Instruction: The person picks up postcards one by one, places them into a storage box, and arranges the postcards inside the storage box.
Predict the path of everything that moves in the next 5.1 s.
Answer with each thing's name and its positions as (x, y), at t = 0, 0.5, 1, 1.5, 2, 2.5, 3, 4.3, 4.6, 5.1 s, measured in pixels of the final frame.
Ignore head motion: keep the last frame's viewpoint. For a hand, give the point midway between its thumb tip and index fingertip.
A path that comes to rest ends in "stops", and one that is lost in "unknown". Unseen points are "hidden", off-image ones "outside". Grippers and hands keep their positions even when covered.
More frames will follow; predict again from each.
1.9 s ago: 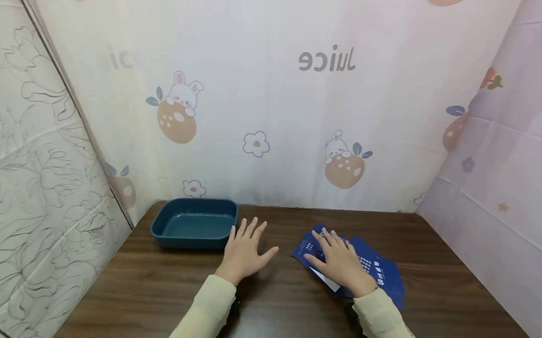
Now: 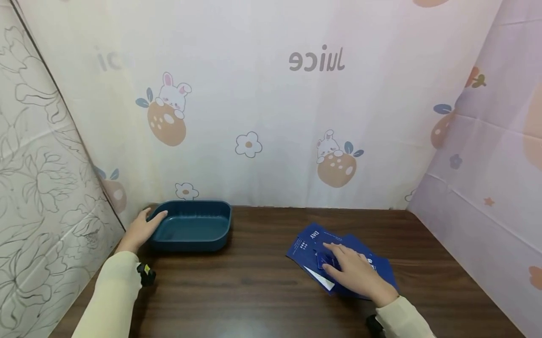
teal plastic storage box: (190, 226) (190, 227) (193, 229) (204, 236) (217, 240) (226, 241) stops
left hand: (162, 211) (154, 218) (159, 224) (169, 232) (182, 238) (193, 238) (195, 236) stops
right hand: (332, 256) (335, 256) (343, 253) (349, 251) (353, 248) (356, 248) (351, 245) (345, 248) (344, 245) (346, 238)

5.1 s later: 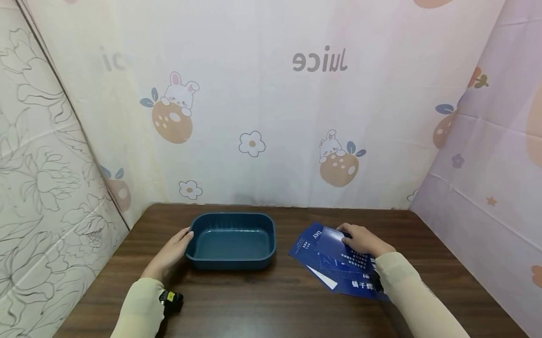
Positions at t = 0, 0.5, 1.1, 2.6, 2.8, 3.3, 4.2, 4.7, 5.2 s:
blue postcard with small white text: (342, 249) (337, 246) (328, 238) (253, 219) (246, 220) (234, 228) (236, 239) (236, 243) (236, 247)
right hand: (348, 237) (349, 233) (338, 224) (260, 203) (253, 205) (239, 214) (240, 227) (241, 226) (245, 224)

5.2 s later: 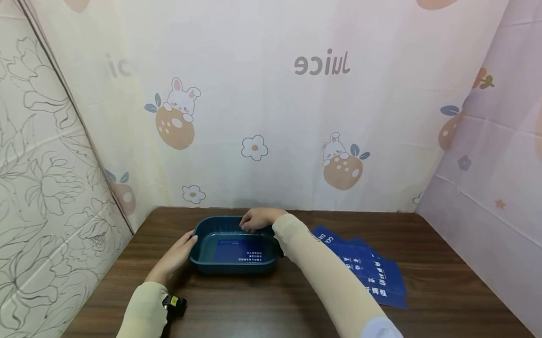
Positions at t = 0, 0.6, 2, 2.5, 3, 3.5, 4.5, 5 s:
right hand: (248, 229) (261, 220) (347, 241) (355, 254) (357, 262) (355, 261) (354, 251) (356, 243)

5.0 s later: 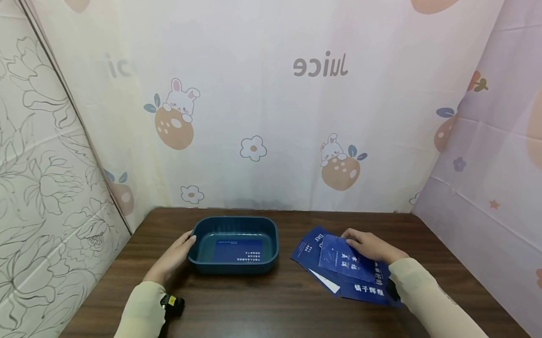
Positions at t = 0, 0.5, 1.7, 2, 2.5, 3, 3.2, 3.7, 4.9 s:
blue postcard with shooting stars and four characters: (346, 257) (346, 254) (307, 230) (292, 229) (270, 226) (251, 227) (246, 228) (235, 230) (237, 244)
right hand: (354, 243) (354, 241) (315, 215) (301, 213) (279, 211) (260, 211) (255, 212) (245, 215) (247, 228)

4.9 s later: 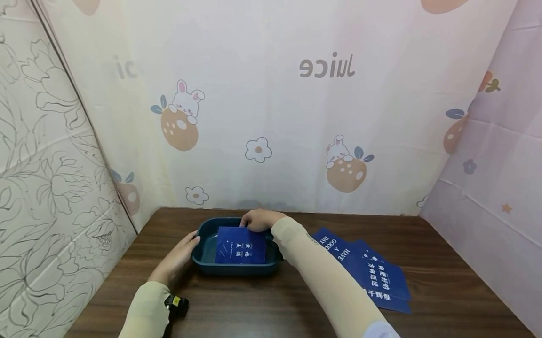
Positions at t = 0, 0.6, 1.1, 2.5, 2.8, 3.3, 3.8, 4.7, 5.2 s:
right hand: (251, 230) (251, 230) (252, 232) (301, 233) (320, 236) (341, 245) (355, 248) (380, 268) (383, 270)

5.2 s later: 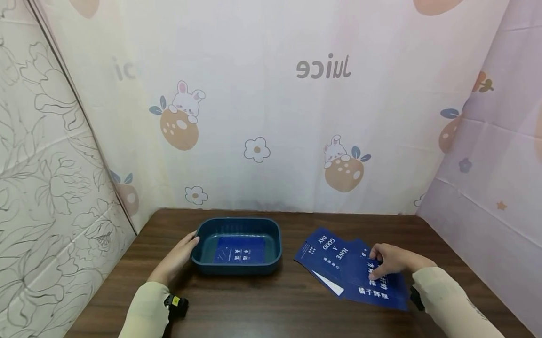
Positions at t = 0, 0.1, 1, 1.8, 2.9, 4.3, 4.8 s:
blue postcard with two lines of large characters: (373, 270) (373, 270) (373, 270) (366, 259) (314, 235) (244, 227) (240, 235)
right hand: (381, 268) (381, 269) (376, 259) (374, 247) (324, 221) (254, 214) (249, 221)

